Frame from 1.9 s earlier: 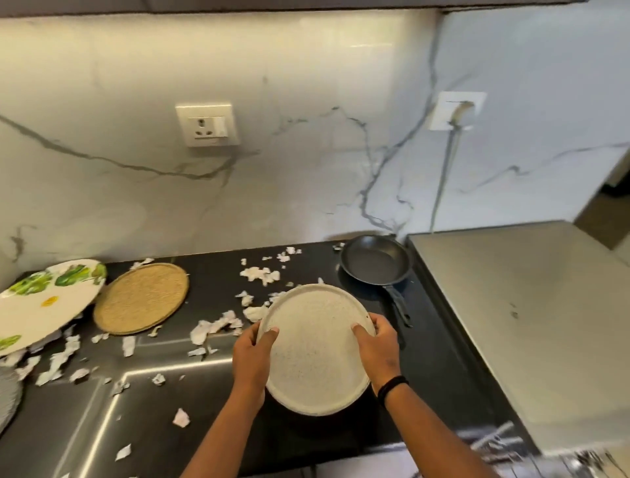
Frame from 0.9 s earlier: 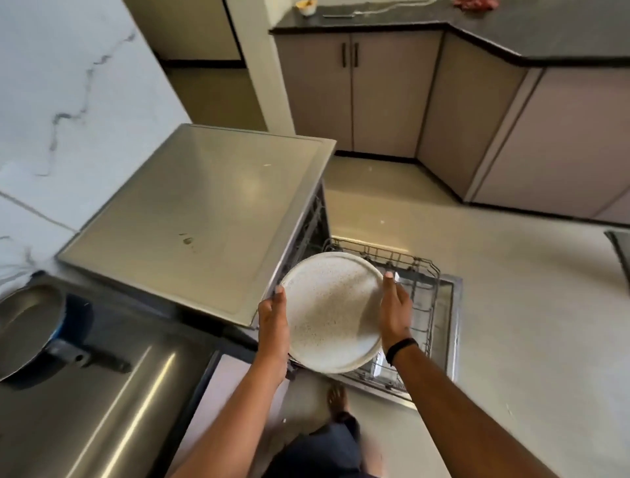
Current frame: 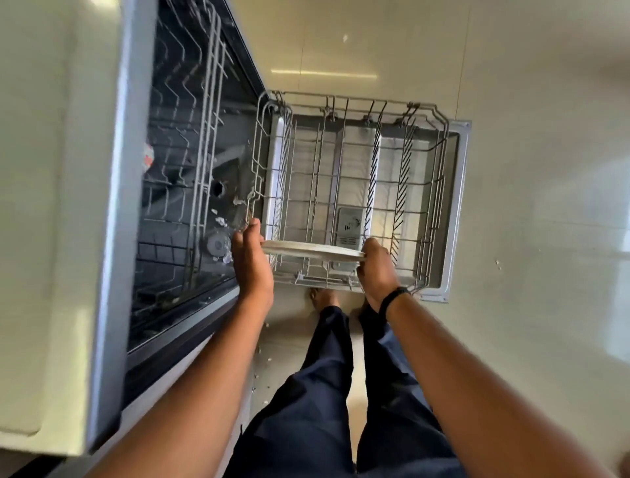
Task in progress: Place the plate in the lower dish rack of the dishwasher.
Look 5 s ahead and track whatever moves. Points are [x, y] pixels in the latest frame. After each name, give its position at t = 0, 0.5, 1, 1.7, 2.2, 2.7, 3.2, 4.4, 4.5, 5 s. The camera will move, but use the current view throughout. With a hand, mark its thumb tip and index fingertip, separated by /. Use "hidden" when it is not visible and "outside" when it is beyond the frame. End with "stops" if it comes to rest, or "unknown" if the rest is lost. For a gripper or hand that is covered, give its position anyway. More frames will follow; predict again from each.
white speckled plate: [312, 251] [287, 277] [288, 271] [294, 268] [286, 261] [288, 262] [301, 266] stops
left hand: [254, 220]/[261, 230] [250, 253]/[256, 250] [254, 261]/[254, 257] [261, 260]/[262, 256] [254, 261]/[252, 258] [267, 259]/[255, 263] [265, 273]/[244, 267] outside outside outside
right hand: [365, 247]/[365, 255] [312, 277]/[325, 284] [314, 267]/[323, 271] [318, 264]/[329, 267] [310, 267]/[321, 265] [325, 264]/[326, 266] [329, 254]/[326, 258] outside outside outside

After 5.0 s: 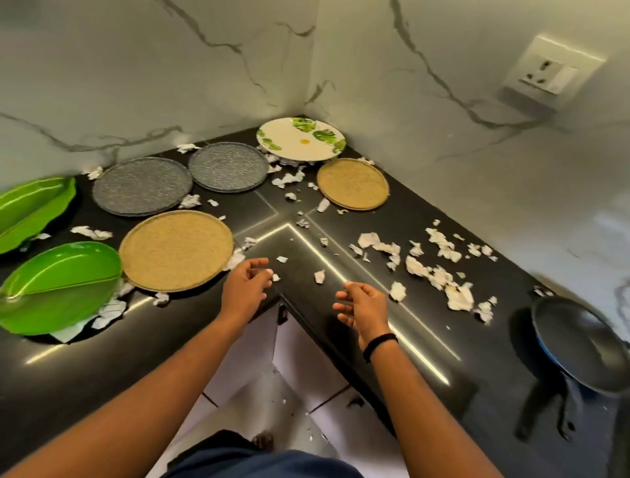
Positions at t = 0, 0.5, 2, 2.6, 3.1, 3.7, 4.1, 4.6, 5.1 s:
tan speckled plate: [176, 250] [176, 250] [330, 260] [500, 444] outside outside outside outside outside
left hand: [269, 271]/[269, 263] [138, 276]/[134, 271] [280, 267]/[280, 260] [433, 394]/[439, 388] outside outside outside outside outside
right hand: [346, 285]/[343, 289] [231, 250]/[235, 243] [375, 257]/[374, 265] outside outside outside outside outside outside

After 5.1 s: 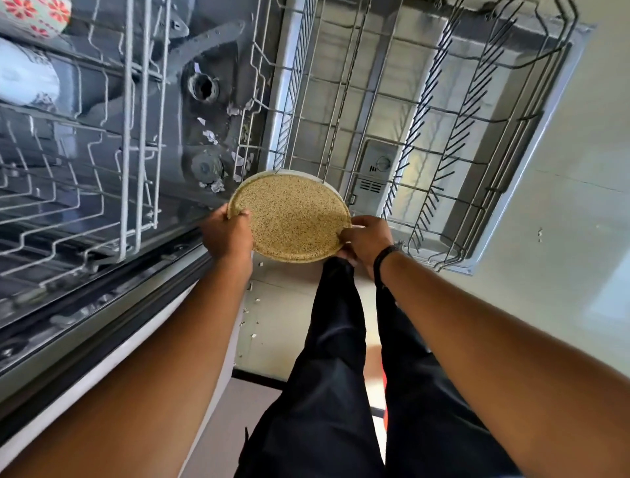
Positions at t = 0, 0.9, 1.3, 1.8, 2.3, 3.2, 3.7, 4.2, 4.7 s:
tan speckled plate: [289, 217] [296, 198] [291, 198] [282, 211] [282, 211] [282, 211] hidden hidden hidden
left hand: [246, 210]/[239, 203] [260, 186]/[250, 190] [256, 196]/[240, 199] [287, 256]/[275, 249] [59, 424]/[68, 437] outside outside outside outside
right hand: [338, 235]/[342, 224] [341, 216]/[342, 215] [334, 211]/[338, 217] [358, 232]/[352, 237] unknown

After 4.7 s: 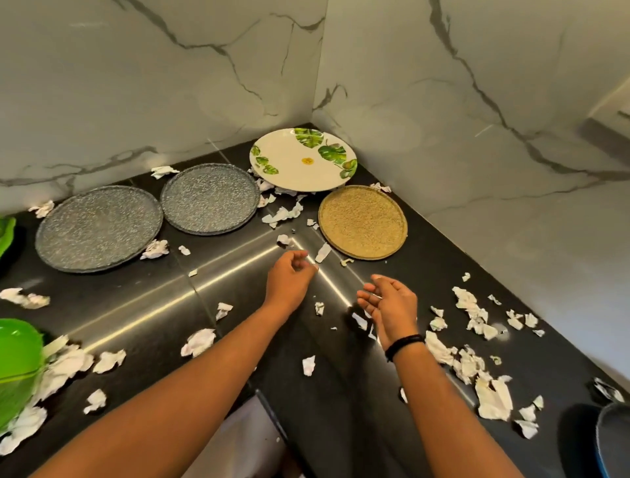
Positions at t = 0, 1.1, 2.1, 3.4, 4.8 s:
tan speckled plate: [362, 223] [373, 225] [373, 383] outside outside
left hand: [315, 266]/[309, 256] [333, 223]/[329, 224] [322, 323]/[336, 336] outside outside
right hand: [373, 278]/[370, 279] [408, 256]/[412, 242] [440, 406]/[442, 401] unknown

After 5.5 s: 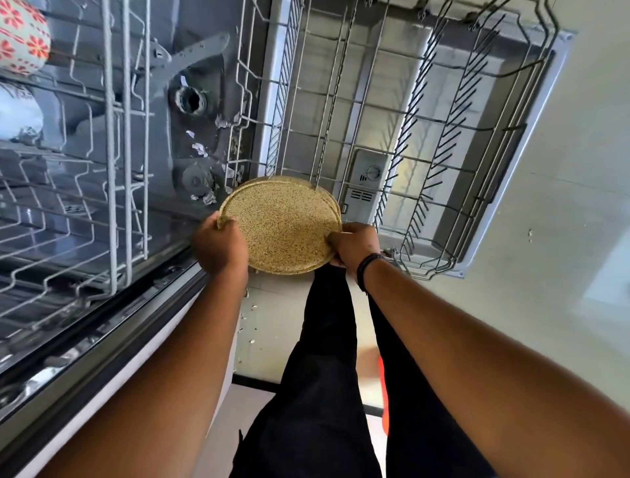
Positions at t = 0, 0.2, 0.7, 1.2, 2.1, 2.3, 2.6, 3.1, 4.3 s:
tan speckled plate: [281, 227] [282, 222] [286, 204] [287, 206] [287, 206] [287, 206] hidden hidden hidden
left hand: [228, 218]/[221, 213] [232, 215]/[229, 211] [235, 209]/[235, 204] [255, 223]/[250, 238] unknown
right hand: [325, 235]/[329, 229] [325, 230]/[330, 227] [321, 224]/[328, 219] [346, 225]/[350, 230] unknown

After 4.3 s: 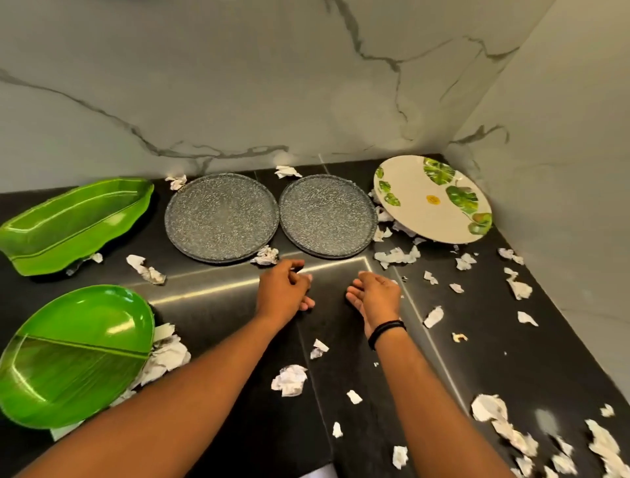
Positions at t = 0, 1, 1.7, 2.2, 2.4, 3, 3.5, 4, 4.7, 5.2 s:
grey speckled plate: [328, 216] [340, 235] [417, 354] outside outside hidden hidden outside outside outside
left hand: [308, 278]/[305, 267] [306, 278]/[307, 270] [351, 289]/[362, 302] outside outside unknown
right hand: [360, 276]/[358, 278] [373, 258]/[379, 262] [479, 413]/[481, 408] outside outside unknown

